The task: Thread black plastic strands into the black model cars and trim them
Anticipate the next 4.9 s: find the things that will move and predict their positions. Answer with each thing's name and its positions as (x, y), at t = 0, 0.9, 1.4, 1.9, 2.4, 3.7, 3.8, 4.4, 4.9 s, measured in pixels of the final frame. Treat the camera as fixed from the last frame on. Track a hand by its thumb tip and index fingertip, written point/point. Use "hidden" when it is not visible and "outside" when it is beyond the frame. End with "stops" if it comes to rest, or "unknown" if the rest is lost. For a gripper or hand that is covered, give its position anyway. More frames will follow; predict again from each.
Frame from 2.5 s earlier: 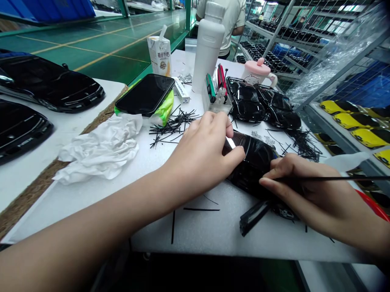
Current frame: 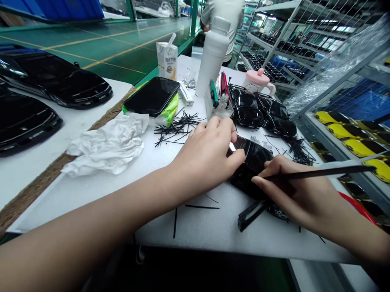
long black craft knife: (317, 173) (323, 174) (317, 185) (317, 183) (319, 186) (327, 177) (331, 167) (351, 150) (369, 149)
left hand: (236, 150)/(232, 146) (237, 151)/(232, 148) (237, 151)/(232, 147) (237, 152)/(232, 148) (236, 151)/(231, 148) (236, 151)/(231, 149) (237, 151)/(233, 148) (274, 192)/(273, 175) (278, 187)/(267, 167)
right hand: (256, 180)/(264, 187) (268, 178)/(277, 186) (264, 184)/(273, 193) (264, 186)/(273, 195) (265, 187)/(272, 196) (268, 182)/(277, 191) (273, 176)/(283, 186) (313, 154)/(318, 168) (325, 159)/(328, 168)

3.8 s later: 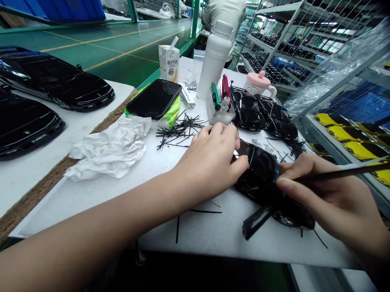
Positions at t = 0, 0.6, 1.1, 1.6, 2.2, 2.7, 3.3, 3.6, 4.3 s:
black model car: (258, 174) (251, 167) stops
long black craft knife: (335, 174) hidden hidden hidden hidden (368, 185) (335, 184) (341, 185) (321, 174)
left hand: (240, 155)/(236, 153) (279, 199)/(278, 183) (283, 194)/(272, 175) (295, 203)/(270, 171) (261, 165)/(240, 149) (212, 175)/(205, 178) (214, 175)/(207, 179) (229, 147)/(225, 148) (235, 167)/(234, 141)
right hand: (276, 181)/(287, 192) (318, 162)/(323, 176) (330, 167)/(333, 176) (326, 170)/(331, 176) (386, 170)/outside (271, 194)/(281, 198) (261, 187)/(275, 198) (264, 185)/(275, 194) (258, 186)/(268, 192)

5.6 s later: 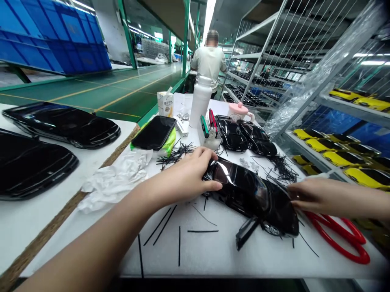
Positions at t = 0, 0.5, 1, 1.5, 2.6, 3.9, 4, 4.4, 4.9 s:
black model car: (250, 195) (246, 194) (250, 195) (249, 195) (250, 196) (238, 191) (242, 195) (230, 207) (234, 209)
long black craft knife: (292, 195) (291, 199) (290, 204) stops
thin metal needle tool: hidden (207, 126) (261, 126) (307, 174) (270, 108) hidden hidden hidden hidden
left hand: (223, 184)/(217, 163) (227, 195)/(221, 164) (234, 206)/(230, 165) (227, 206)/(231, 164) (240, 245)/(240, 172) (205, 157)/(185, 147) (206, 156)/(188, 148) (210, 156)/(201, 145) (217, 158)/(213, 148)
right hand: (283, 192)/(297, 187) (206, 123)/(207, 123) (269, 105)/(279, 118) (270, 176)/(280, 189) (266, 110)/(275, 119) (280, 193)/(273, 190) (285, 197)/(277, 195) (272, 197)/(264, 188) (276, 193)/(278, 193)

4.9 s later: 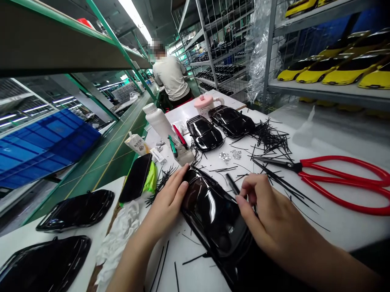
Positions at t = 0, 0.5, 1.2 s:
black model car: (219, 225) (225, 215) (237, 216)
left hand: (186, 180)/(187, 165) (158, 195)/(156, 198) (180, 212)/(177, 207)
right hand: (244, 195)/(243, 197) (260, 196)/(248, 192) (267, 204)/(249, 190)

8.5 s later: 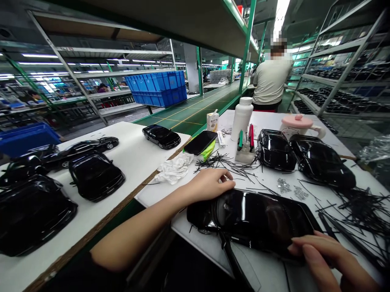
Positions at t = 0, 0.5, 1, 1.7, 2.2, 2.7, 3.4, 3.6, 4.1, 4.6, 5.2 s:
black model car: (253, 221) (259, 218) (247, 203) (249, 211) (249, 211) (249, 211) (249, 211) (249, 211) (249, 211) (255, 206) (253, 208)
long black craft knife: (341, 242) (341, 242) hidden hidden outside outside (295, 280) (319, 281) (351, 283) (342, 270) outside
left hand: (237, 183)/(234, 182) (221, 232)/(224, 179) (219, 219)/(222, 180) (245, 153)/(252, 147) (241, 154)/(246, 147) (245, 160)/(250, 155) (247, 163)/(252, 159) (247, 163)/(252, 160) (250, 166)/(255, 164) (261, 210)/(293, 231) (268, 218)/(284, 220)

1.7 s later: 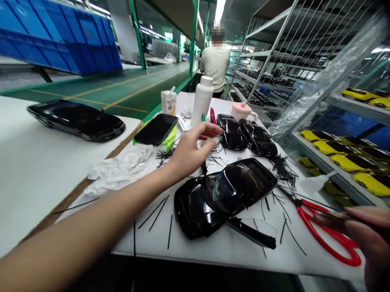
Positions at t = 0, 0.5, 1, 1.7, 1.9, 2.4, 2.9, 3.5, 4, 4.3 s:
black model car: (224, 195) (224, 195) (224, 195) (224, 195) (224, 195) (224, 195) (229, 189) (225, 191) (229, 191) (227, 185)
long black craft knife: hidden (318, 249) (290, 249) (278, 245) (291, 236) (311, 228) (302, 221) (370, 235) (295, 192) (287, 213)
left hand: (219, 139)/(225, 131) (213, 140)/(219, 132) (217, 146)/(223, 140) (219, 148)/(225, 144) (220, 149)/(226, 145) (224, 151)/(230, 149) (243, 194)/(270, 204) (247, 198)/(258, 196) (246, 191)/(258, 190) (238, 193)/(254, 195)

